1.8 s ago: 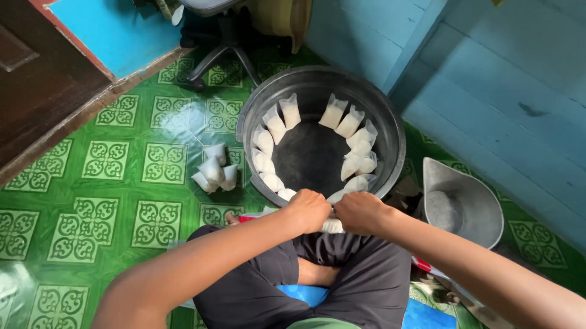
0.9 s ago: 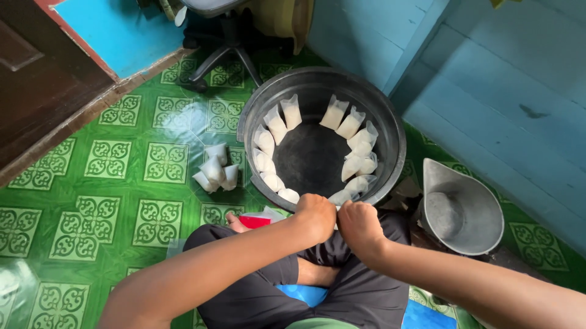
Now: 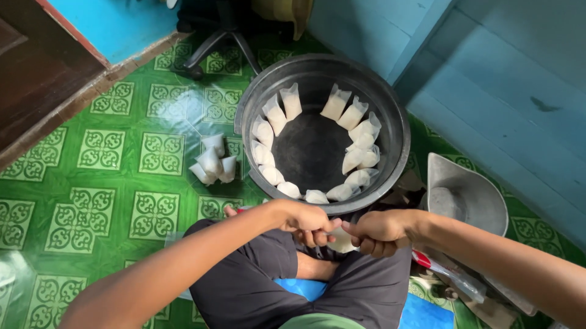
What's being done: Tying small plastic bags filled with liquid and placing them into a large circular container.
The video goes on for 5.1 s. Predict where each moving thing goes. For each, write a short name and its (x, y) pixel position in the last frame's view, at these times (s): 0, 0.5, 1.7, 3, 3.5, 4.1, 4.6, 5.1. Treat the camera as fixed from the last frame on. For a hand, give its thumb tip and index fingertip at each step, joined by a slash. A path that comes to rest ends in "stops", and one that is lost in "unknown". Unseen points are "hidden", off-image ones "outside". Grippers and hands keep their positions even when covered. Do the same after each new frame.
small plastic bag of white liquid: (342, 239) (337, 246) hidden (342, 232) (345, 244) (340, 223) (356, 200) (501, 227)
left hand: (338, 224)/(332, 244) (340, 236)/(330, 256) (325, 222)/(321, 225) (322, 234)/(315, 236) (344, 228)/(339, 251) (335, 220)/(334, 227) (351, 193)/(344, 201) (458, 243)/(453, 249)
right hand: (344, 228)/(358, 243) (340, 236)/(355, 257) (349, 217)/(345, 225) (345, 232)/(365, 228) (350, 233)/(362, 241) (345, 222)/(352, 231) (356, 208)/(359, 207) (396, 257)/(400, 263)

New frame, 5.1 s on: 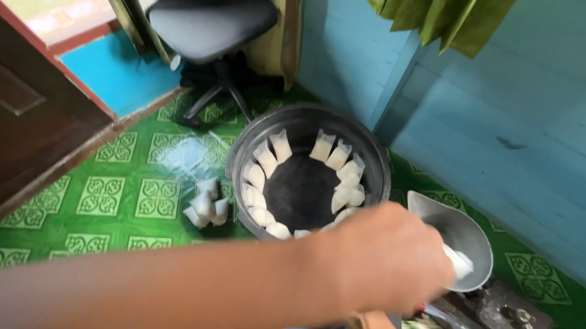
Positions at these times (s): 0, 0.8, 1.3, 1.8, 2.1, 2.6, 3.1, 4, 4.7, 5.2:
small plastic bag of white liquid: (456, 263) (318, 262) (315, 253) (327, 268) (345, 266) (322, 246) (329, 216) (314, 227) (314, 247) (313, 249)
left hand: (409, 279)/(406, 285) (285, 236)/(294, 239) (294, 238)/(289, 252) (316, 249)/(305, 248) (328, 254)/(324, 245) (317, 232)/(312, 241) (330, 205)/(319, 216) (302, 234)/(298, 245) (307, 242)/(301, 254) (312, 240)/(310, 249)
right hand: (372, 297)/(377, 303) (329, 232)/(336, 228) (340, 228)/(347, 243) (324, 245)/(336, 251) (352, 246)/(361, 252) (335, 228)/(337, 234) (330, 221)/(330, 223) (327, 230)/(337, 239) (324, 238)/(328, 249) (318, 240)/(319, 250)

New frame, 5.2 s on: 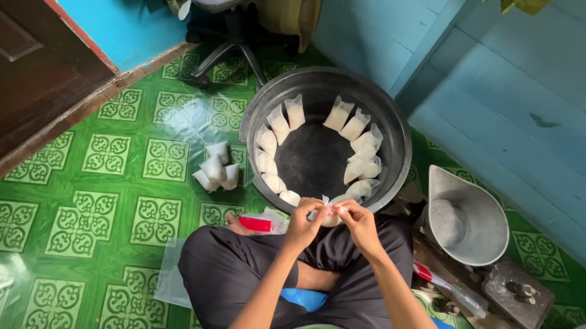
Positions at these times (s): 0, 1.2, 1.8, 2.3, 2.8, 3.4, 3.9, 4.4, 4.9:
small plastic bag of white liquid: (330, 217) (328, 215) (331, 221) (331, 221) (332, 224) (334, 222) (336, 220) (335, 223) (338, 226)
left hand: (330, 208)/(327, 217) (330, 210)/(331, 207) (330, 213)/(321, 206) (332, 211)/(320, 215) (342, 213)/(340, 208) (335, 211)/(331, 212) (327, 208)/(323, 213) (337, 220)/(333, 212) (337, 218)/(331, 222)
right hand: (335, 208)/(336, 218) (335, 212)/(331, 205) (333, 216)/(331, 218) (336, 219)/(339, 216) (336, 218)/(340, 220) (342, 214)/(343, 216) (348, 217)/(352, 224) (345, 219)/(342, 221) (346, 220)/(346, 223)

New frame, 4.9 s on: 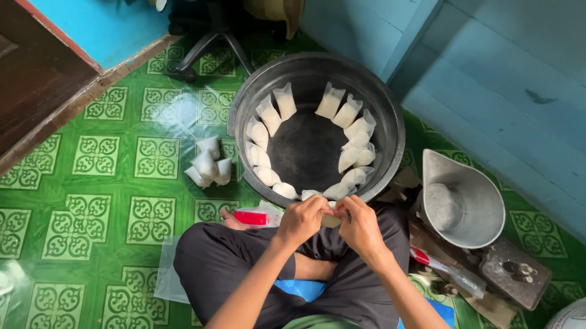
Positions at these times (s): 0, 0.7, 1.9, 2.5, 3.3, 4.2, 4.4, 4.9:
left hand: (330, 209)/(323, 214) (325, 205)/(315, 211) (322, 205)/(321, 212) (323, 201)/(328, 209) (329, 199)/(326, 203) (335, 204)/(334, 202) (337, 204)/(331, 202) (332, 203)/(329, 204)
right hand: (338, 210)/(339, 213) (344, 207)/(342, 214) (345, 208)/(343, 216) (341, 203)/(344, 210) (338, 193)/(341, 203) (332, 198)/(332, 196) (333, 201)/(332, 198) (329, 202)/(329, 199)

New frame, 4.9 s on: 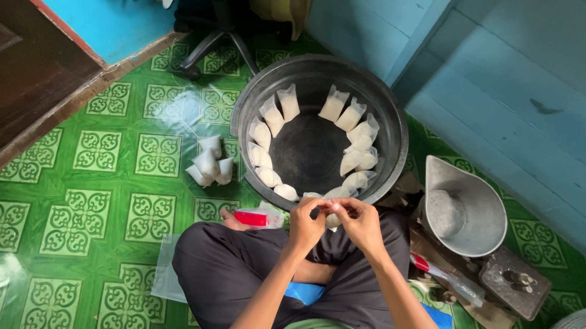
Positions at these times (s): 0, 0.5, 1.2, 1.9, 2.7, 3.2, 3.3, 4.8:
small plastic bag of white liquid: (332, 218) (331, 216) (330, 214) (329, 215) (334, 212) (332, 214) (333, 212) (355, 167)
left hand: (333, 207)/(331, 207) (327, 206)/(319, 195) (329, 211)/(328, 198) (332, 206)/(328, 208) (337, 213)/(332, 205) (332, 204)/(324, 208) (331, 204)/(321, 208) (306, 235)/(293, 212)
right hand: (331, 205)/(331, 203) (338, 206)/(331, 206) (332, 210)/(336, 212) (334, 208)/(338, 209) (343, 209)/(345, 208) (346, 205)/(342, 211) (348, 205)/(343, 212) (367, 171)/(355, 134)

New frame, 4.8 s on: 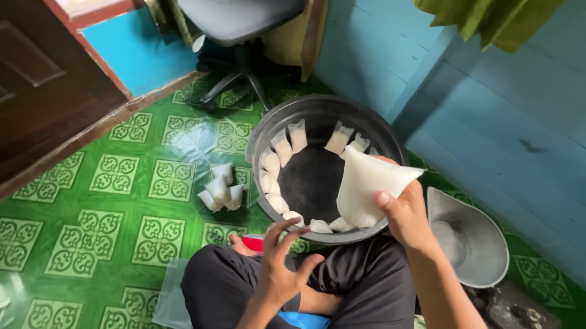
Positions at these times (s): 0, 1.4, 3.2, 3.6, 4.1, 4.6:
small plastic bag of white liquid: (369, 187) (217, 222) (222, 222) stops
small plastic bag of white liquid: (357, 203) (357, 203) (357, 203) (358, 192) (355, 196) (344, 185)
left hand: (320, 254)/(308, 232) (216, 254)/(212, 247) (212, 260)/(207, 253) unknown
right hand: (379, 192)/(366, 162) (234, 233)/(223, 217) (352, 201)/(357, 191) (358, 199)/(361, 191) (357, 206)/(357, 206) (353, 191)/(350, 190)

